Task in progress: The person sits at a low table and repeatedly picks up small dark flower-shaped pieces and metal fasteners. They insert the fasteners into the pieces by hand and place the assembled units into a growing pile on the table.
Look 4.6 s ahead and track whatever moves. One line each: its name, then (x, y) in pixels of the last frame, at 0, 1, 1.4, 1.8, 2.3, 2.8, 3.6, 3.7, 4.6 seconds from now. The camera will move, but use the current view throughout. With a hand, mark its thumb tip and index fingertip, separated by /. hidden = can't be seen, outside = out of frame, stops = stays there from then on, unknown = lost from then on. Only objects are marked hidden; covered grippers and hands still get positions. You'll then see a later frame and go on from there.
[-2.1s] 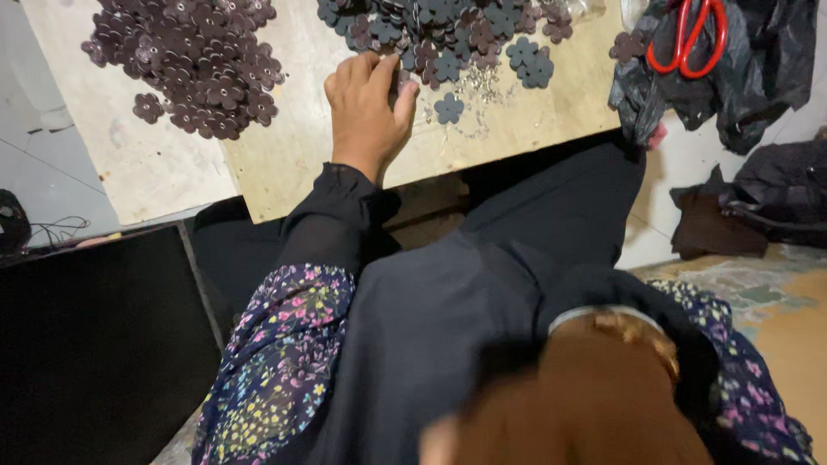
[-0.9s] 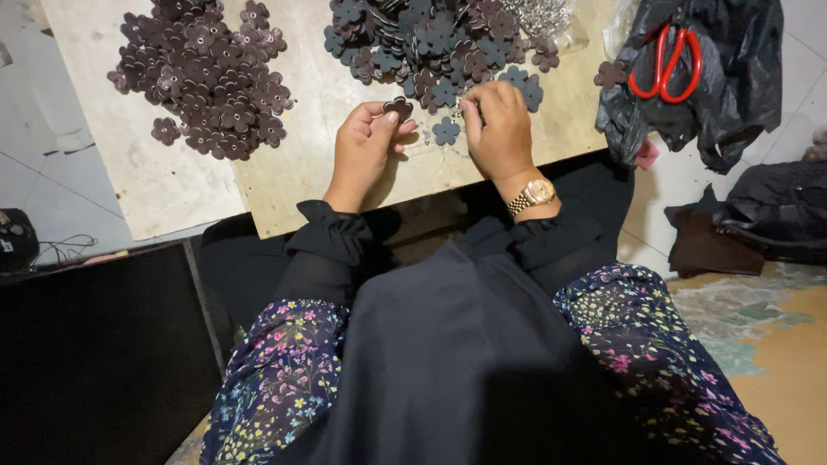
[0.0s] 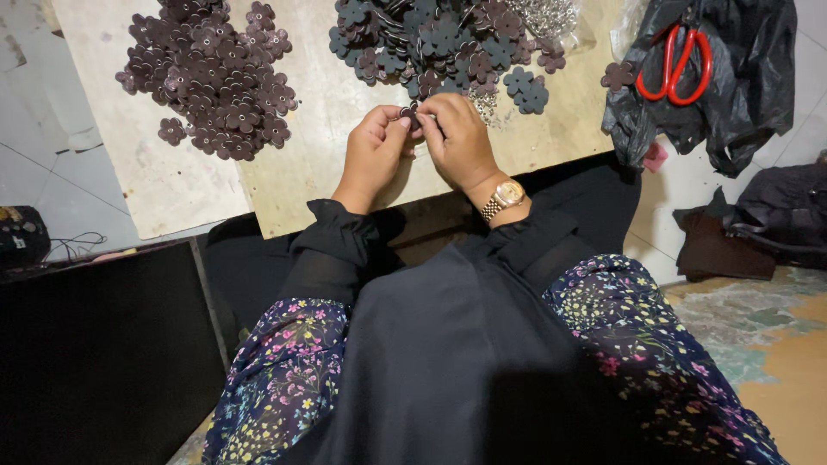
dark flower-shaped piece: (410, 115) (411, 113) (412, 115) (412, 113) (412, 113) (405, 115) (285, 118) (282, 119) hidden
left hand: (404, 120)/(411, 116) (405, 121)/(412, 118) (405, 119)/(411, 118) (408, 122)/(412, 121) (406, 123)/(410, 119) (403, 123)/(404, 114) (286, 123)/(282, 117) (282, 122)/(276, 115) (420, 127)/(422, 115)
right hand: (423, 118)/(426, 110) (421, 122)/(423, 116) (426, 121)/(426, 113) (419, 125)/(425, 120) (418, 132)/(419, 124) (441, 130)/(432, 117) (481, 117)/(494, 116) (483, 115)/(494, 114) (450, 139)/(454, 127)

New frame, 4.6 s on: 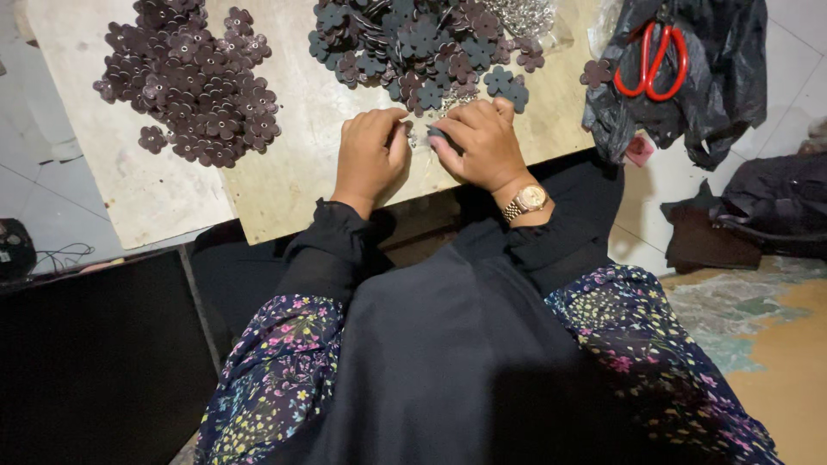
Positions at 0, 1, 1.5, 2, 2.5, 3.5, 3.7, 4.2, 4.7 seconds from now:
dark flower-shaped piece with gray back: (437, 134) (388, 117) (392, 118) (392, 125) stops
left hand: (404, 128)/(405, 117) (381, 124)/(385, 118) (387, 127)/(394, 124) (387, 131)/(394, 128) (389, 135)/(395, 127) (386, 131)/(395, 129) (386, 130)/(395, 129) (390, 132)/(398, 130) (387, 133)/(391, 126)
right hand: (434, 140)/(438, 127) (414, 131)/(415, 127) (399, 133)/(395, 122) (400, 133)/(401, 125) (403, 134)/(404, 130) (407, 130)/(410, 125) stops

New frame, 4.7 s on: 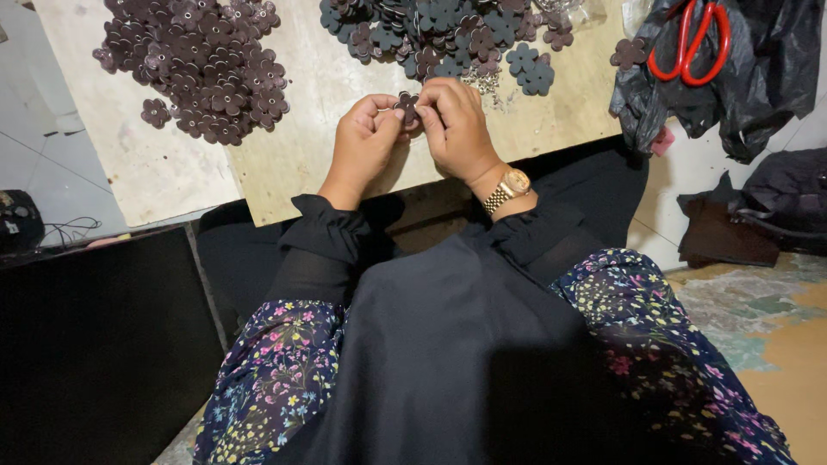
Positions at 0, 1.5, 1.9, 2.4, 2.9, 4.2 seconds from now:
dark flower-shaped piece with gray back: (407, 106) (335, 107) (267, 114) hidden hidden hidden
left hand: (400, 114)/(404, 105) (332, 114)/(330, 107) (270, 119)/(263, 113) (376, 117)/(374, 111) (449, 88)/(440, 60) (414, 75)/(414, 62)
right hand: (421, 110)/(425, 104) (488, 88)/(498, 85) (490, 87)/(500, 88) (493, 86)/(500, 91) (492, 89)/(502, 89) (507, 84)/(509, 76)

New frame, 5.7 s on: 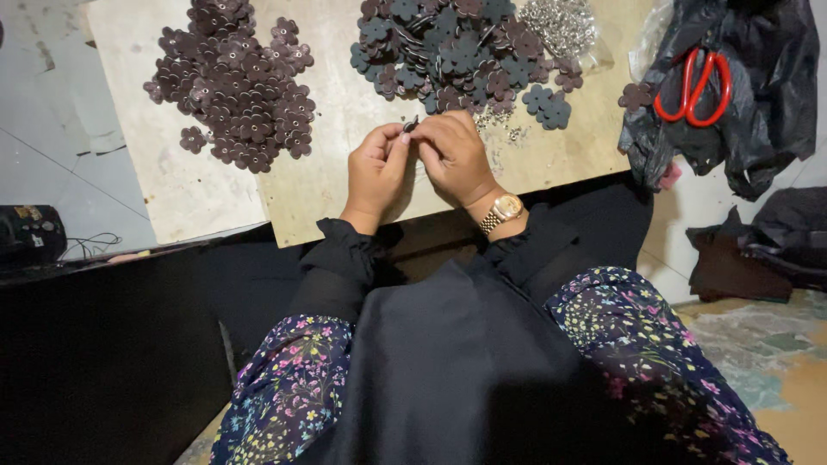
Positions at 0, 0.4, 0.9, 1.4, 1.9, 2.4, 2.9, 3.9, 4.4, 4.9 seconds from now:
dark flower-shaped piece: (411, 125) (409, 126) (409, 128) (410, 130) (413, 132) (416, 134) (321, 128) hidden hidden hidden
dark flower-shaped piece: hidden hidden hidden hidden hidden hidden hidden (385, 76) (378, 87) (410, 126)
left hand: (406, 139)/(408, 131) (404, 139)/(408, 131) (402, 139)/(407, 131) (405, 139)/(409, 132) (406, 137)/(410, 131) (408, 140)/(412, 132) (324, 136)/(320, 126) (391, 95)/(376, 74) (379, 98)/(374, 92) (407, 139)/(413, 130)
right hand: (421, 140)/(419, 133) (420, 136)/(421, 130) (421, 136)/(424, 131) (418, 139)/(422, 135) (419, 138)/(423, 124) (425, 137)/(423, 130) (426, 146)/(421, 140) (438, 130)/(432, 126) (440, 129)/(437, 120) (422, 143)/(414, 136)

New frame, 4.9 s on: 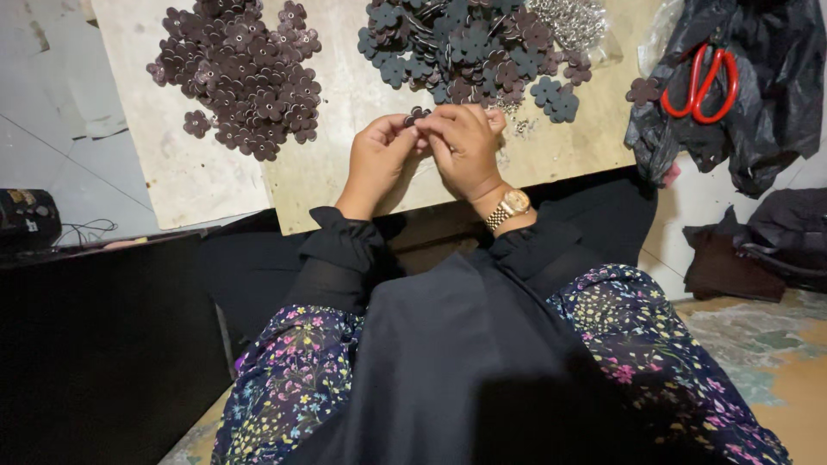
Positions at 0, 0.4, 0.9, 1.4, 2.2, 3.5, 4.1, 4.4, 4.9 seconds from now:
dark flower-shaped piece: (416, 116) (417, 120) (427, 123) (428, 129) (276, 125) hidden hidden hidden hidden
dark flower-shaped piece with gray back: hidden hidden hidden hidden hidden (455, 38) (442, 102) (426, 89) (427, 91)
left hand: (412, 129)/(418, 121) (415, 132)/(421, 124) (417, 135)/(424, 126) (418, 137)/(420, 126) (295, 134)/(267, 113) (440, 57)/(441, 39) (429, 113)/(430, 108) (410, 98)/(411, 90) (409, 108)/(403, 90)
right hand: (428, 133)/(420, 126) (427, 129)/(429, 125) (428, 130)/(435, 121) (437, 130)/(435, 123) (520, 126)/(523, 124) (514, 130)/(520, 126) (517, 127)/(522, 127) stops

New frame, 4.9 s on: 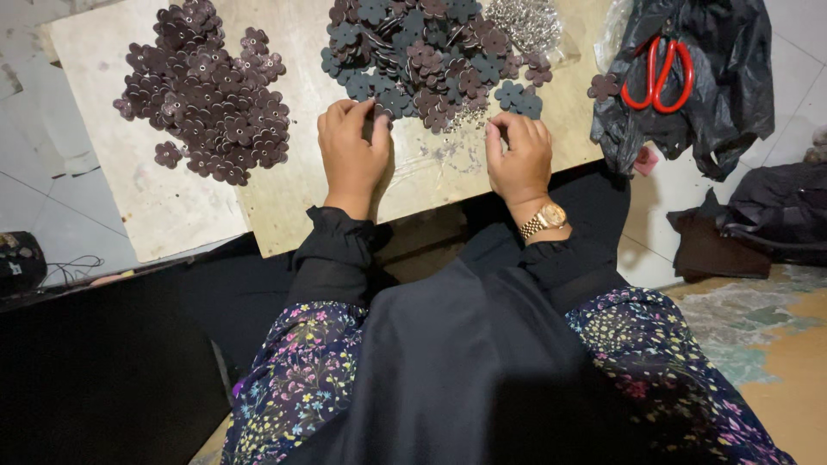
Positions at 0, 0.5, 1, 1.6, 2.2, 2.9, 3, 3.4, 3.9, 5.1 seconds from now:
dark flower-shaped piece: (376, 119) (375, 119) (365, 123) (375, 138) (375, 145) (379, 147) (382, 150) (328, 146) (253, 154) hidden
dark flower-shaped piece with gray back: hidden hidden hidden hidden hidden hidden hidden (406, 103) (412, 113) (396, 152)
left hand: (380, 121)/(372, 105) (376, 125)/(371, 115) (363, 133)/(357, 121) (373, 149)/(374, 134) (371, 153)/(377, 147) (376, 158)/(379, 150) (376, 157)/(377, 150) (326, 155)/(327, 148) (270, 157)/(245, 139) (408, 169)/(390, 152)
right hand: (490, 128)/(494, 127) (486, 127)/(489, 123) (486, 129)/(488, 124) (386, 145)/(386, 140) (382, 151)/(387, 148) (387, 148)/(393, 143) (394, 144)/(393, 139) (395, 113)/(403, 89) (408, 116)/(413, 107) (482, 129)/(487, 124)

